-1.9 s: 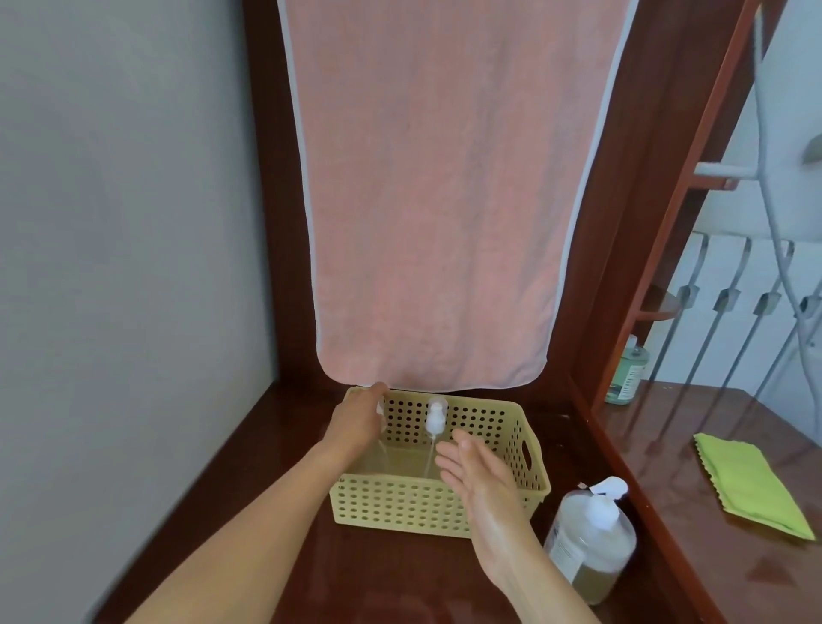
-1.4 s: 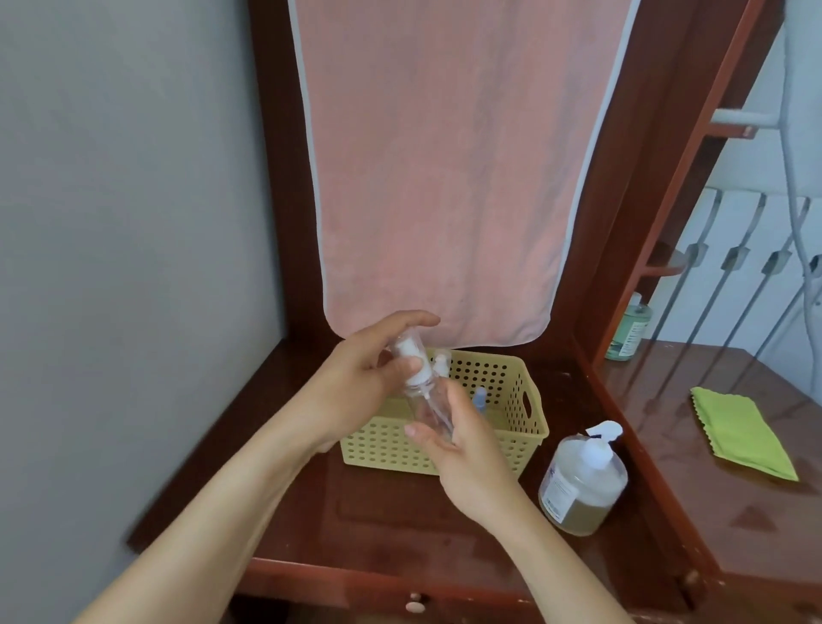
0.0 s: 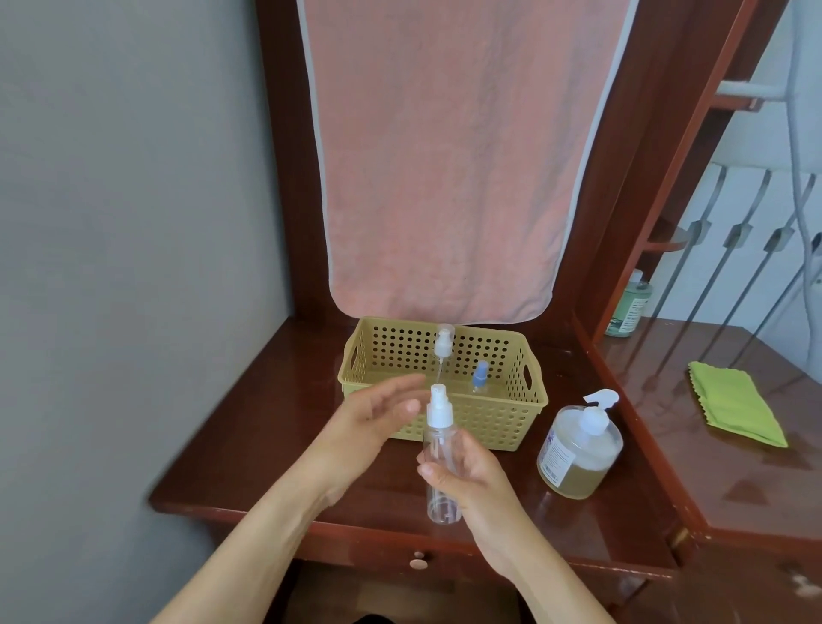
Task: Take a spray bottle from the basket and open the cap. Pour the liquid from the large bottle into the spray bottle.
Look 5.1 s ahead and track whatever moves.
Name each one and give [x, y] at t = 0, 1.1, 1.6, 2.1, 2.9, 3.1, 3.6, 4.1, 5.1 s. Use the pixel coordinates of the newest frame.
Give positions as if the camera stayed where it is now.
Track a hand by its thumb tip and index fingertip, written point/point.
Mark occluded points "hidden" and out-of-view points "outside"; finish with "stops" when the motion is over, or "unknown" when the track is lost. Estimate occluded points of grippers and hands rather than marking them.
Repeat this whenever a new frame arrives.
clear spray bottle body: [443, 476] [447, 476] [450, 473] [452, 473] [502, 476] [497, 473] stops
white spray pump head with tube: [439, 409] [440, 404] [441, 402] [421, 358] [424, 450] [421, 451] [421, 454] stops
left hand: [417, 403]/[430, 382] [458, 414]/[456, 382] [461, 421]/[446, 390] [439, 371]/[427, 360] [425, 461]/[415, 434] [425, 461]/[414, 434] [431, 460]/[414, 432] stops
right hand: [418, 471]/[419, 444] [419, 464]/[427, 429] [423, 467]/[434, 426] [425, 477]/[440, 449] [480, 466]/[498, 439] [476, 464]/[495, 442] stops

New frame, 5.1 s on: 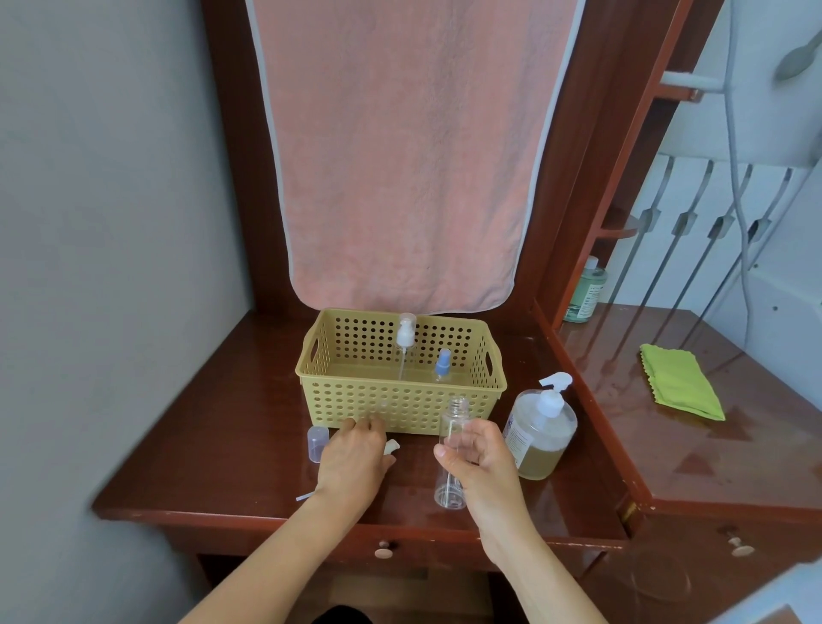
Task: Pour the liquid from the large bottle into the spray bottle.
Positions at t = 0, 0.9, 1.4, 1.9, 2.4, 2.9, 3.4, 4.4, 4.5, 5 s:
clear spray bottle body: [453, 453] [465, 447] [473, 409] [513, 399] stops
white spray pump head with tube: [390, 448] [371, 458] stops
left hand: [394, 446]/[376, 418] [462, 463]/[463, 410] [479, 425]/[486, 378] [510, 417]/[523, 380] [514, 421]/[525, 385] [513, 417]/[523, 385] [512, 420]/[525, 389] [515, 419]/[528, 388] stops
right hand: [433, 445]/[451, 422] [448, 443]/[461, 416] [582, 357]/[581, 356] [547, 371]/[551, 384] stops

